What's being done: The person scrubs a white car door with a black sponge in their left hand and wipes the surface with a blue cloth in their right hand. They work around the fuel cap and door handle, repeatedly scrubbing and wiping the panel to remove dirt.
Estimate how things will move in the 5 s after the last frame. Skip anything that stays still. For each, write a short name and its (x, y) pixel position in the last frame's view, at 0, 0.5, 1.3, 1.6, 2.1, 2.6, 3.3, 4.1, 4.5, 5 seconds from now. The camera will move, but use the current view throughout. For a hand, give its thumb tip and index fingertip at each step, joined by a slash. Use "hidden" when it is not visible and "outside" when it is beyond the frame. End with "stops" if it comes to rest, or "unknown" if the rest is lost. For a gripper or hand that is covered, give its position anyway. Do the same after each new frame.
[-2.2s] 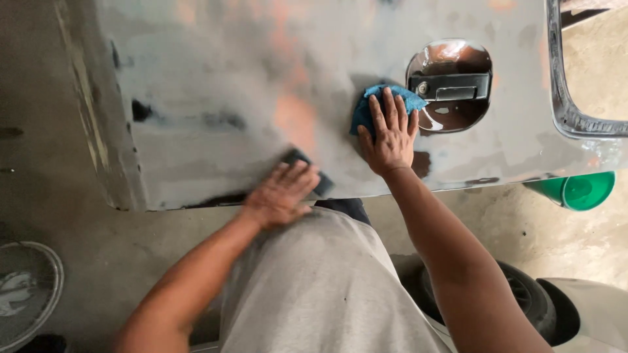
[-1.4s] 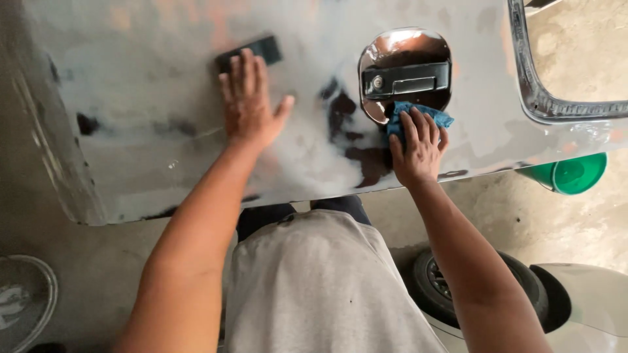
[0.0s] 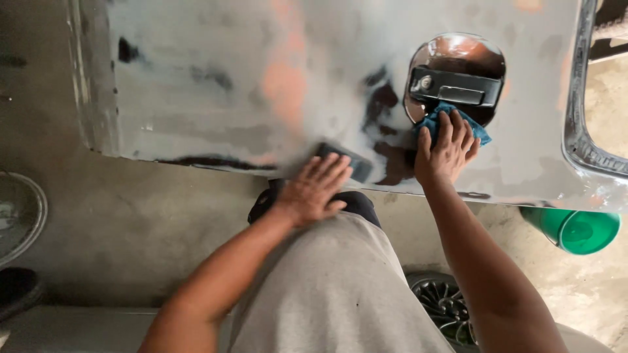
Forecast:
black sanding sponge: (343, 163) (308, 164) (209, 142) (266, 135) (181, 126) (170, 144) (209, 157) (270, 162) (285, 123) (272, 55)
blue cloth: (451, 126) (399, 119) (396, 121) (396, 120) (394, 118) (395, 118) (394, 120) (395, 118) (399, 119) (360, 145)
left hand: (342, 205)/(347, 167) (309, 208)/(311, 169) (226, 175)/(221, 147) (268, 172)/(268, 142) (219, 157)/(189, 126) (205, 171)/(180, 143) (240, 187)/(221, 157) (274, 200)/(271, 164) (300, 174)/(292, 131) (303, 102)/(281, 62)
right hand: (423, 130)/(443, 113) (371, 123)/(405, 103) (368, 123)/(403, 102) (369, 123)/(403, 101) (367, 123)/(402, 102) (366, 123)/(401, 101) (367, 122)/(401, 101) (367, 122)/(403, 101) (369, 122)/(404, 100) (336, 171)/(345, 136)

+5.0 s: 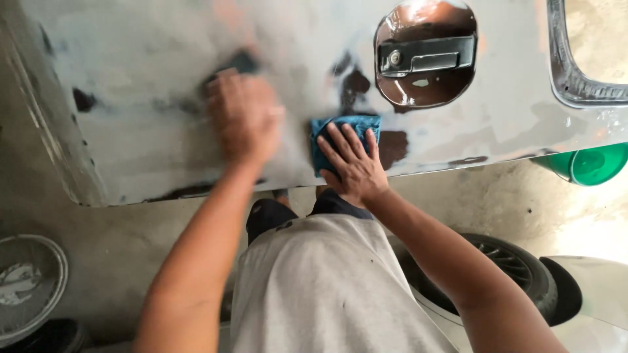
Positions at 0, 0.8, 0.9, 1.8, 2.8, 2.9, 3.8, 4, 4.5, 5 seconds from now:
black sanding sponge: (232, 72) (391, 106) (364, 102) outside outside outside (394, 137) outside outside (375, 65)
blue cloth: (344, 140) (484, 82) (483, 81) (487, 87) (485, 81) (486, 80) (485, 85) (486, 77) stops
left hand: (276, 110)/(243, 76) (387, 160)/(383, 119) (364, 152)/(358, 112) (380, 67)/(363, 7) (351, 39)/outside (355, 39)/outside (367, 170)/(386, 136) (362, 41)/outside (362, 54)/outside (372, 117)/(377, 67)
right hand: (327, 171)/(327, 134) (449, 96)/(482, 68) stops

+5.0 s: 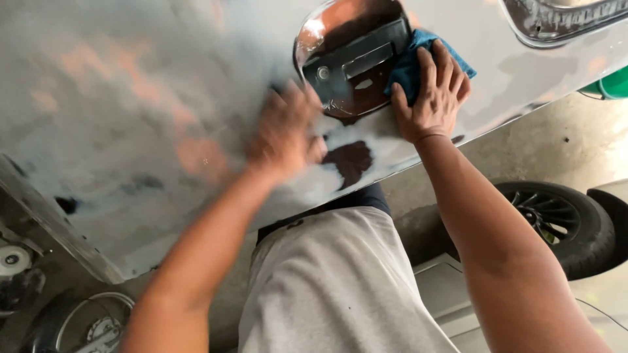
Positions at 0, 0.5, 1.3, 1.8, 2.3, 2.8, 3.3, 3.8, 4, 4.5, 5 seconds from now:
black sanding sponge: (304, 91) (326, 114) (254, 29) (285, 62) (326, 104) (222, 42) (301, 130) (266, 89) (290, 121) (297, 165) (230, 186)
blue cloth: (429, 62) (429, 66) (431, 66) (428, 68) (430, 66) (426, 70) (427, 66) (421, 65) (420, 65) (426, 64) (245, 104)
left hand: (323, 139)/(310, 88) (338, 185)/(334, 140) (286, 86)/(255, 40) (305, 110)/(276, 59) (322, 154)/(318, 112) (317, 166)/(304, 125) (319, 189)/(301, 144) (299, 142)/(266, 99) (309, 177)/(297, 141) (311, 209)/(292, 171) (268, 215)/(232, 194)
right hand: (394, 90)/(421, 51) (395, 92)/(421, 52) (395, 92)/(421, 52) (396, 92)/(422, 54) (399, 92)/(426, 53) (396, 92)/(422, 53) (395, 91)/(422, 51) (395, 91)/(421, 52) (393, 90)/(420, 51) (395, 90)/(419, 54) (243, 151)/(218, 125)

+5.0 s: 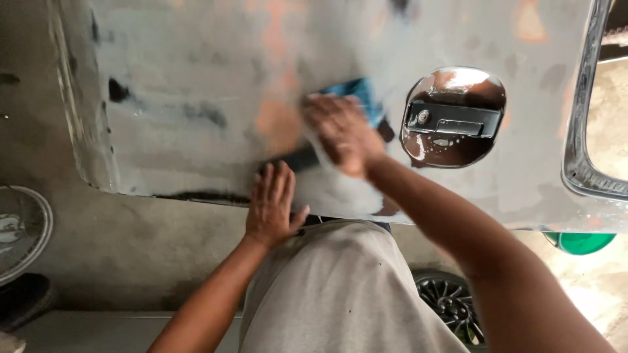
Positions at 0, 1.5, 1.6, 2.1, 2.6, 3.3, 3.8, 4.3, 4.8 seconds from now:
black sanding sponge: (291, 162) (398, 198) (365, 176) (451, 197) (482, 178) (502, 201) (511, 203) (490, 185) (419, 178)
blue cloth: (348, 103) (502, 192) (505, 190) (529, 188) (546, 191) (568, 191) (588, 196) (589, 197) (581, 192)
left hand: (303, 204)/(283, 169) (373, 229)/(386, 193) (344, 216)/(352, 181) (438, 231)/(439, 196) (473, 216)/(467, 178) (482, 246)/(485, 211) (500, 249)/(494, 210) (483, 238)/(482, 197) (434, 221)/(422, 189)
right hand: (321, 139)/(314, 106) (459, 182)/(496, 166) (459, 183)/(495, 166) (487, 208)/(506, 179) (504, 212)/(521, 181) (526, 204)/(552, 178) (551, 205)/(579, 183) (552, 206)/(580, 182) (547, 200)/(581, 180)

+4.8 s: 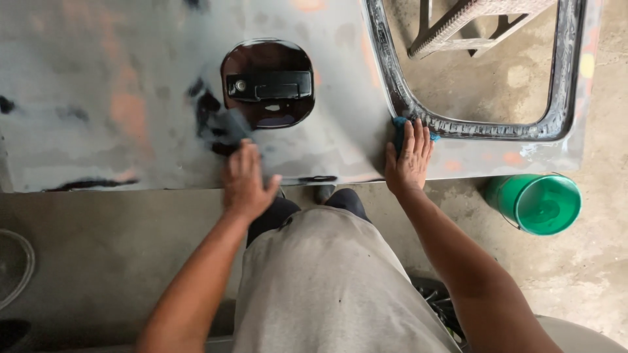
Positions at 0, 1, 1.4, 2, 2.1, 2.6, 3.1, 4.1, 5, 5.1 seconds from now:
black sanding sponge: (237, 131) (168, 142) (271, 156) (253, 151) (283, 149) (320, 145) (332, 65) (361, 53) (317, 22) (327, 80)
blue cloth: (413, 131) (253, 153) (355, 144) (207, 148) (208, 148) (276, 138) (304, 120) (248, 35) (243, 26) (246, 26)
left hand: (276, 176)/(254, 146) (200, 187)/(177, 157) (266, 202)/(266, 164) (220, 180)/(210, 143) (223, 180)/(213, 144) (288, 168)/(283, 133) (314, 141)/(314, 116) (279, 63)/(256, 32) (279, 47)/(253, 15) (281, 46)/(253, 18)
right hand: (389, 146)/(410, 120) (244, 194)/(240, 154) (351, 146)/(364, 133) (249, 183)/(250, 154) (286, 182)/(282, 154) (321, 179)/(320, 147) (319, 105)/(331, 68) (343, 91)/(358, 58) (293, 68)/(303, 32) (315, 127)/(316, 92)

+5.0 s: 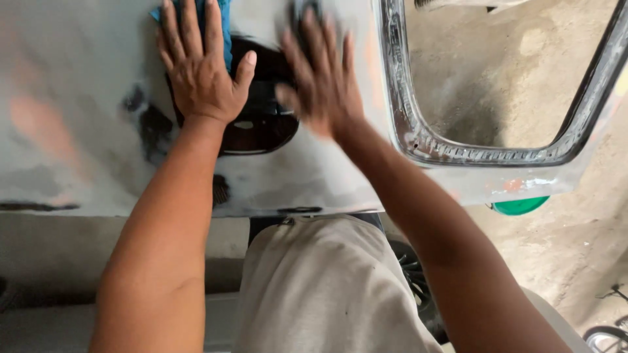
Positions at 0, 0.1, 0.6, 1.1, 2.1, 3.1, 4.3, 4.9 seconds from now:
black sanding sponge: (307, 22) (317, 100) (295, 21) (315, 65) (344, 131) hidden outside outside
blue cloth: (197, 22) (202, 21) (194, 22) (203, 32) (213, 42) (213, 43) (279, 47) (279, 37)
left hand: (253, 54)/(212, 1) (255, 54)/(211, 5) (251, 52)/(209, 4) (251, 58)/(210, 6) (251, 56)/(214, 11) (252, 59)/(215, 13) (290, 84)/(292, 46) (299, 84)/(294, 34)
right hand: (273, 90)/(287, 32) (301, 162)/(303, 114) (266, 96)/(282, 33) (296, 56)/outside (343, 183)/(330, 137) (283, 77)/(307, 15) (298, 70)/(325, 13) (307, 64)/(334, 8)

